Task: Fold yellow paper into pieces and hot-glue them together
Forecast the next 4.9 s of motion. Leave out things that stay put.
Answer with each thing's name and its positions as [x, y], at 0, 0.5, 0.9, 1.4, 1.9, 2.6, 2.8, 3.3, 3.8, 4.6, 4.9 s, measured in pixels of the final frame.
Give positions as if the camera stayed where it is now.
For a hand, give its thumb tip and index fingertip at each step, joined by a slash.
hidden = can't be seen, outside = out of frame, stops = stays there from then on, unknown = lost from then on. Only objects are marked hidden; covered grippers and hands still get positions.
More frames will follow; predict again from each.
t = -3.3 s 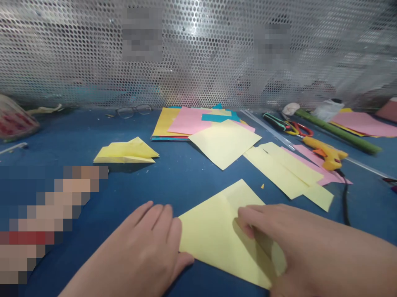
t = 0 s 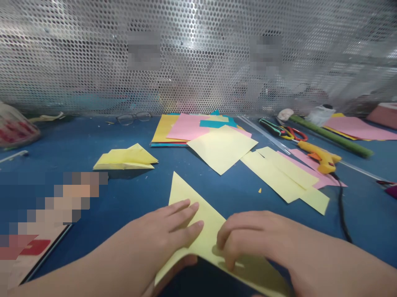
pale yellow paper sheet: [208, 239] [203, 228] [204, 226] [204, 228] [200, 229] [200, 229] [201, 229] [203, 229] [204, 229] [202, 223] [197, 220]
left hand: [178, 253]/[201, 227] [184, 248]/[177, 243] [180, 232]/[195, 213] [191, 243]/[210, 218] [184, 241]/[208, 217] [186, 253]/[208, 216] [186, 251]/[207, 215] [188, 254]/[212, 227] [186, 250]/[213, 228] stops
right hand: [247, 289]/[234, 281] [228, 243]/[220, 219] [234, 232]/[207, 217] [231, 261]/[213, 243] [238, 229]/[208, 248] [231, 260]/[213, 243] [236, 252]/[216, 240] [238, 262]/[220, 249] [235, 259]/[223, 250] [233, 266]/[224, 242] [214, 259]/[220, 242]

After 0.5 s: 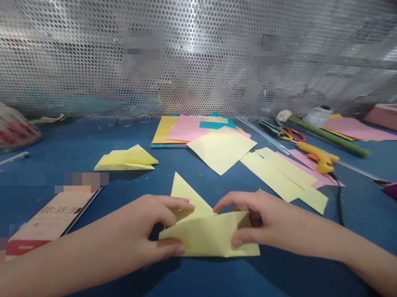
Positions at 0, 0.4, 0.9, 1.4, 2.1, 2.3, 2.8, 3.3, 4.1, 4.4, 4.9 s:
pale yellow paper sheet: [203, 227] [205, 225] [204, 228] [201, 229] [200, 228] [202, 228] [204, 228] [205, 228] [202, 222] [198, 219] [193, 218]
left hand: [185, 247]/[178, 242] [180, 231]/[196, 212] [192, 242]/[211, 218] [185, 240]/[208, 216] [187, 251]/[208, 215] [187, 250]/[207, 215] [189, 252]/[212, 226] [186, 249]/[213, 227] [188, 247]/[212, 228] [187, 247]/[212, 226] [181, 252]/[208, 232]
right hand: [228, 241]/[220, 218] [235, 231]/[207, 217] [231, 259]/[214, 241] [238, 228]/[208, 246] [231, 258]/[214, 242] [236, 250]/[216, 239] [238, 260]/[220, 247] [235, 257]/[223, 249] [233, 263]/[224, 240] [215, 258]/[220, 241] [191, 255]/[218, 234]

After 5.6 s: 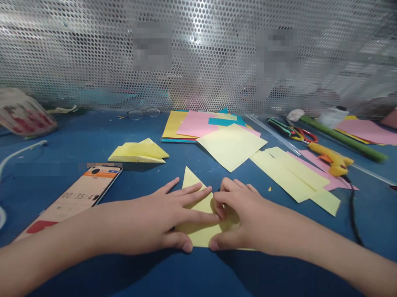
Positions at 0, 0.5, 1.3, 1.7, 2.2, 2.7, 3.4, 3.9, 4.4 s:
pale yellow paper sheet: [204, 212] [215, 222] [214, 222] [214, 219] [216, 223] [216, 223] [217, 220] [221, 207] [235, 252]
left hand: [196, 248]/[223, 217] [198, 246]/[219, 214] [189, 237]/[217, 209] [184, 238]/[214, 206] [198, 235]/[216, 197] [210, 237]/[216, 198] [188, 243]/[204, 205] [186, 229]/[204, 180] unknown
right hand: [209, 246]/[226, 224] [271, 245]/[250, 229] [270, 245]/[249, 229] [268, 245]/[248, 227] [231, 250]/[220, 215] [234, 243]/[219, 215] [262, 237]/[223, 197] [239, 211]/[243, 210] [248, 204]/[244, 202]

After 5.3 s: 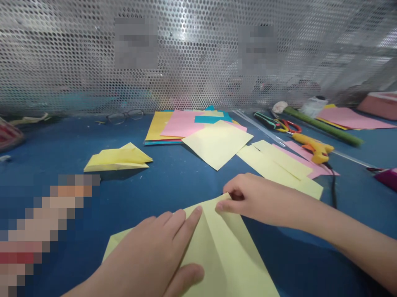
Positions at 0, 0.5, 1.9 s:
left hand: [191, 257]/[200, 216] [192, 237]/[199, 209] [183, 245]/[202, 221]
right hand: [217, 205]/[245, 203] [220, 195]/[235, 216] [226, 200]/[236, 217]

